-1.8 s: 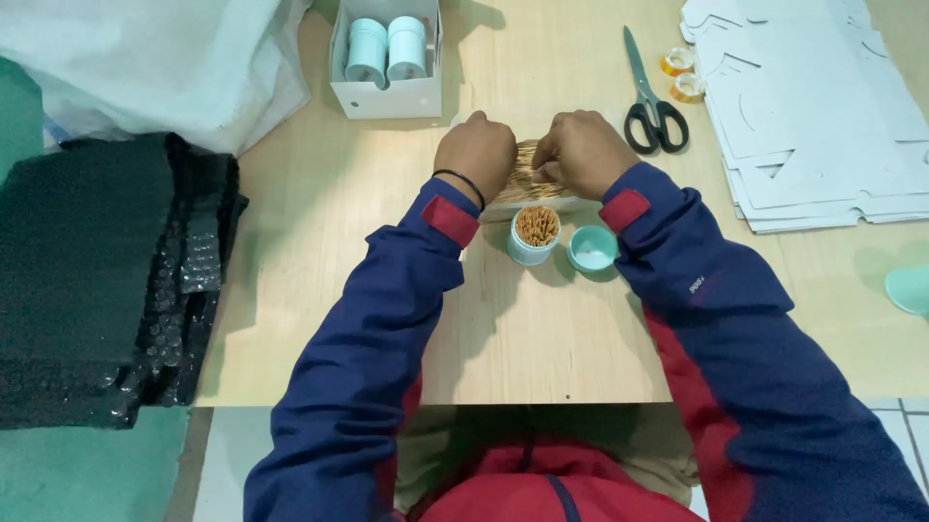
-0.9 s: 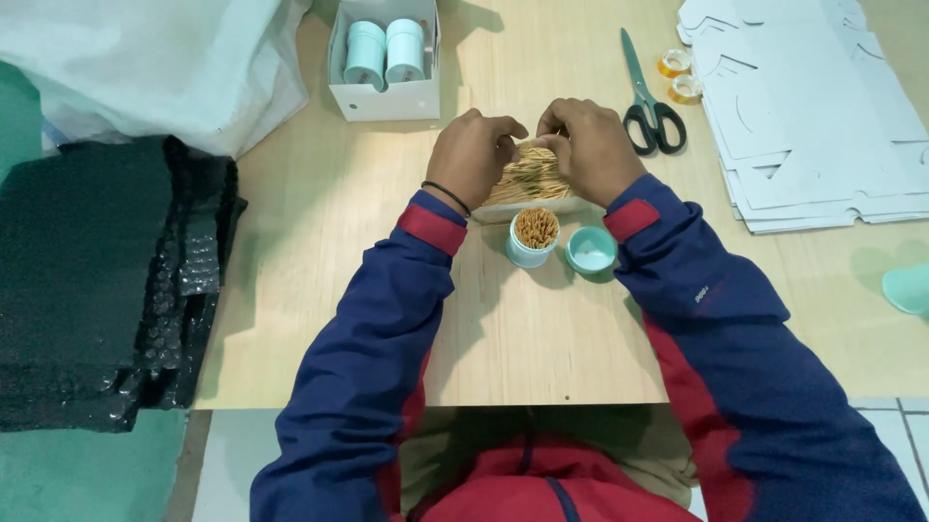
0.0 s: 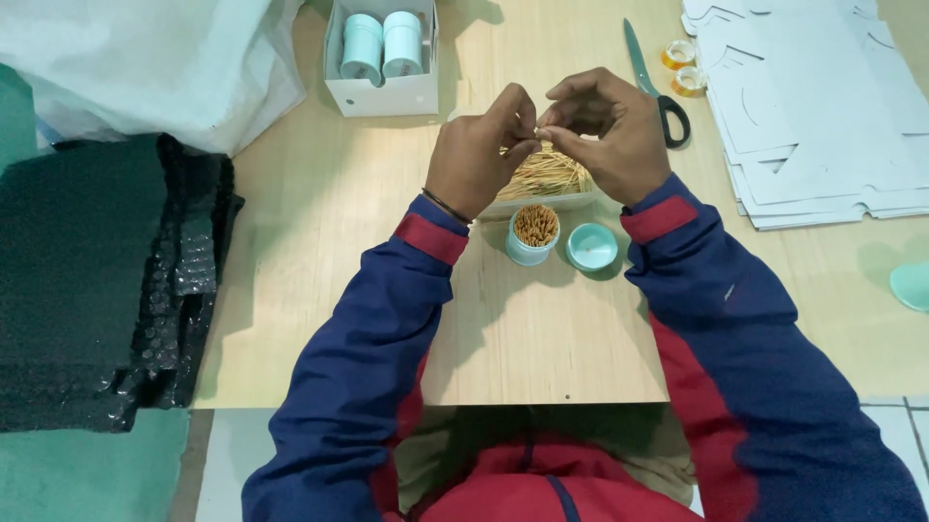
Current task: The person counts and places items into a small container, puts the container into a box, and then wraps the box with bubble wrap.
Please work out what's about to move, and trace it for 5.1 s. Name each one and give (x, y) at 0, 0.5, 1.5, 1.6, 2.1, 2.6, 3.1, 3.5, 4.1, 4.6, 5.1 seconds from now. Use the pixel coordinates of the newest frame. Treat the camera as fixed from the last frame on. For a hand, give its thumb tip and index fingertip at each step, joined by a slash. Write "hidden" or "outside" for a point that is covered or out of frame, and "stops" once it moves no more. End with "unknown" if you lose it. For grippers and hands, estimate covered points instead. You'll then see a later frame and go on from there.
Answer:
small bunch of wooden toothpicks: (539, 130) (539, 127) (542, 142) (544, 148) (545, 190) (541, 216) (536, 218) hidden hidden hidden hidden
left hand: (537, 147)/(523, 125) (541, 143)/(516, 123) (544, 160)/(538, 121) (541, 166)/(547, 129) (539, 202)/(543, 183) (531, 216)/(541, 213) (496, 225)/(530, 223) (496, 161)/(515, 149) (503, 169)/(499, 157) (510, 169)/(513, 160) (502, 169)/(501, 161)
right hand: (538, 132)/(552, 99) (536, 131)/(563, 93) (548, 147)/(557, 120) (555, 151)/(557, 124) (556, 197)/(556, 177) (546, 208)/(544, 204) (589, 216)/(538, 226) (582, 157)/(558, 150) (544, 176)/(537, 169) (541, 159)/(543, 155) (542, 154)/(539, 142)

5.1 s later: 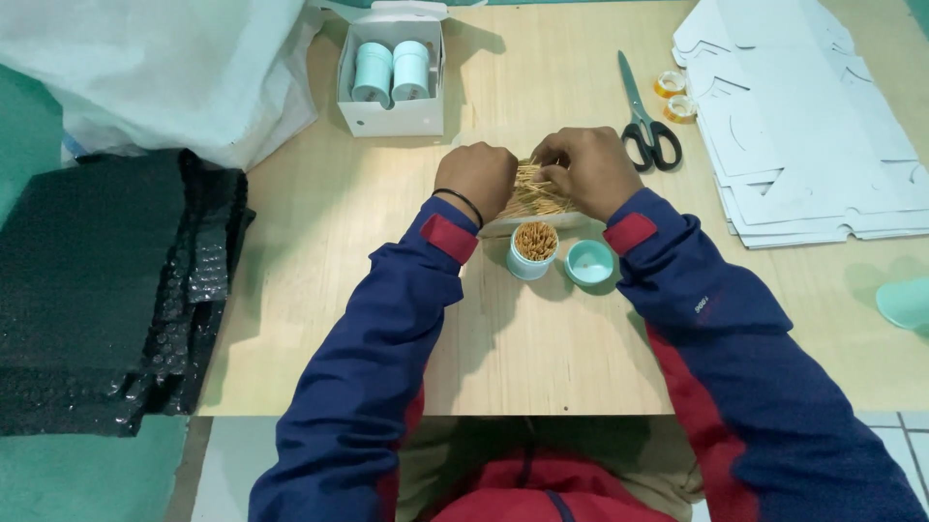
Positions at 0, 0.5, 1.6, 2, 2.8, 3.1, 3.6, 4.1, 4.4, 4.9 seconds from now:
small bunch of wooden toothpicks: hidden (540, 166) (533, 150) (535, 152) (528, 145) (520, 146) (510, 130) (532, 136) (543, 179) (543, 208)
left hand: (502, 186)/(502, 179) (518, 183)/(522, 173) (529, 167)/(532, 160) (531, 165)/(534, 157) (531, 165)/(532, 150) (515, 155)/(519, 145) (512, 135)/(515, 127) (532, 151)/(531, 140) (542, 197)/(548, 142) (536, 225)/(550, 191)
right hand: (540, 173)/(538, 162) (545, 154)/(544, 127) (535, 158)/(535, 129) (533, 156)/(533, 138) (533, 149)/(534, 121) (534, 168)/(529, 164) (534, 167)/(524, 160) (541, 139)/(550, 96) (552, 185)/(558, 143) (554, 209)/(560, 185)

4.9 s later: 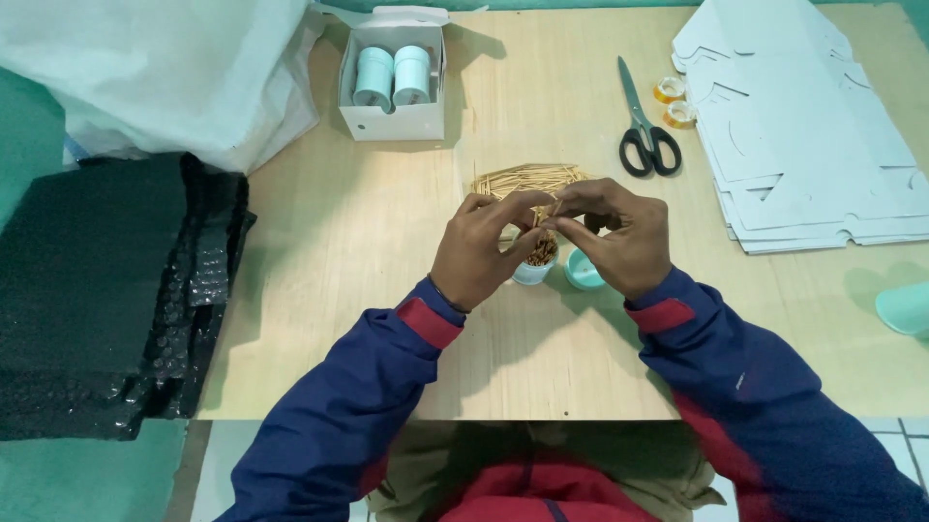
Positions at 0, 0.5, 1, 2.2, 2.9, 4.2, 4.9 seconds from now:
small bunch of wooden toothpicks: (543, 215) (542, 222) (542, 234) hidden hidden hidden hidden
left hand: (536, 231)/(550, 197) (535, 237)/(541, 204) (534, 237)/(539, 229) (506, 180)/(520, 171) (506, 197)/(502, 188) (539, 162)/(539, 152) (543, 151)/(534, 147)
right hand: (554, 216)/(559, 192) (545, 221)/(546, 206) (547, 224)/(542, 222) (569, 173)/(552, 167) (543, 198)/(535, 196) (534, 171)/(529, 141) (530, 161)/(547, 135)

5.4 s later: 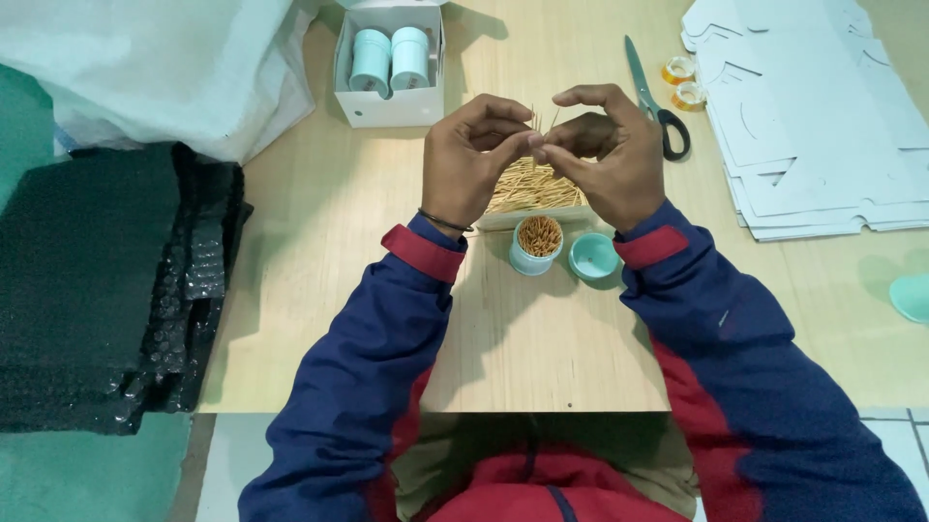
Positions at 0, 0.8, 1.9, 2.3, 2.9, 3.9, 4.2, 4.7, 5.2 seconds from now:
small bunch of wooden toothpicks: (540, 126) (547, 218) (542, 223) (536, 225) hidden hidden hidden hidden hidden
left hand: (540, 133)/(526, 122) (534, 222)/(546, 208) (505, 240)/(537, 225) (500, 241)/(536, 229) (486, 178)/(516, 159) (497, 170)/(505, 155) (504, 153)/(502, 152) (506, 142)/(515, 136) (525, 155)/(525, 147)
right hand: (531, 151)/(556, 105) (549, 219)/(548, 211) (546, 224)/(550, 220) (584, 233)/(541, 230) (607, 160)/(569, 144) (541, 167)/(544, 167) (542, 160)/(544, 156) (550, 137)/(550, 135) (547, 125)/(553, 112)

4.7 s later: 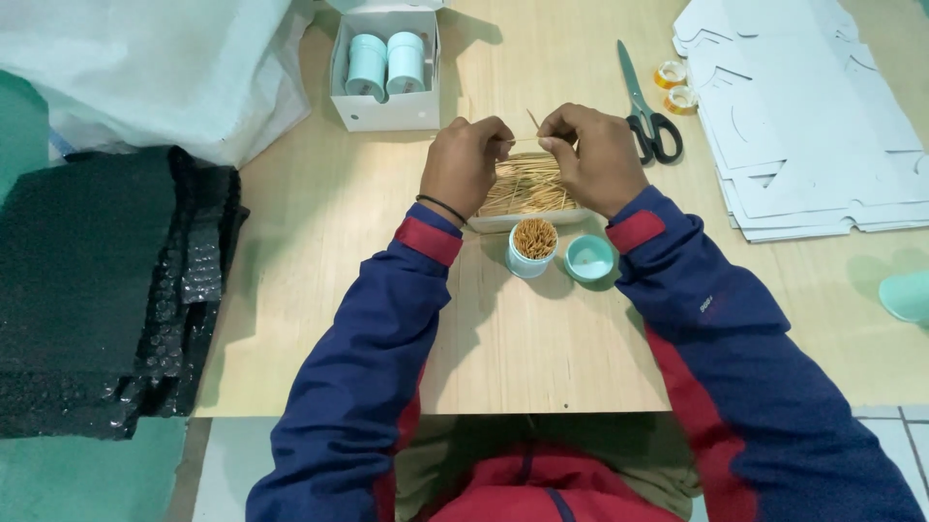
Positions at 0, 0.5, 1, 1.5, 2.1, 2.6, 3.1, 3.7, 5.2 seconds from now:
small bunch of wooden toothpicks: (533, 128) (538, 128) (547, 130) (546, 125) (552, 118) (562, 119) (540, 139) (543, 145) (540, 227)
left hand: (500, 146)/(509, 140) (519, 159)/(520, 150) (512, 154)/(531, 147) (529, 142)/(532, 137) (541, 143)/(524, 120) (524, 140)/(527, 111) (541, 142)/(539, 123) (538, 148)/(550, 108) (523, 220)/(537, 217)
right hand: (544, 141)/(544, 138) (541, 128)/(547, 115) (541, 132)/(553, 102) (542, 130)/(560, 94) (538, 137)/(575, 96) (552, 130)/(576, 96) (536, 149)/(555, 117) (539, 158)/(558, 121) (548, 217)/(540, 218)

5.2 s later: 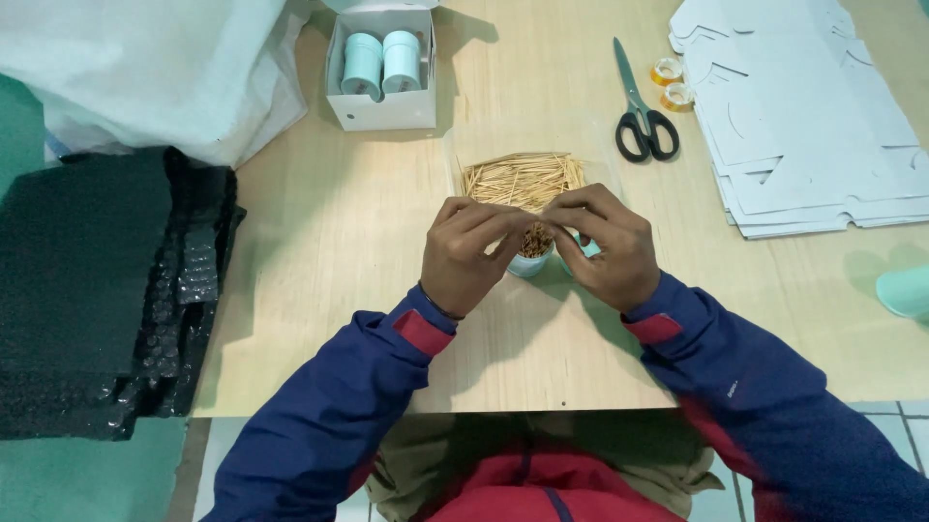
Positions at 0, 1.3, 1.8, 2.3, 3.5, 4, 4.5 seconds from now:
left hand: (522, 221)/(536, 218) (481, 253)/(522, 213) (486, 248)/(528, 216) (501, 183)/(507, 173) (513, 151)/(512, 139) (514, 155)/(515, 141) (527, 155)/(523, 144)
right hand: (547, 218)/(539, 219) (580, 228)/(530, 219) (588, 225)/(536, 217) (534, 177)/(526, 173) (538, 140)/(542, 132) (547, 126)/(542, 111) (530, 145)/(531, 129)

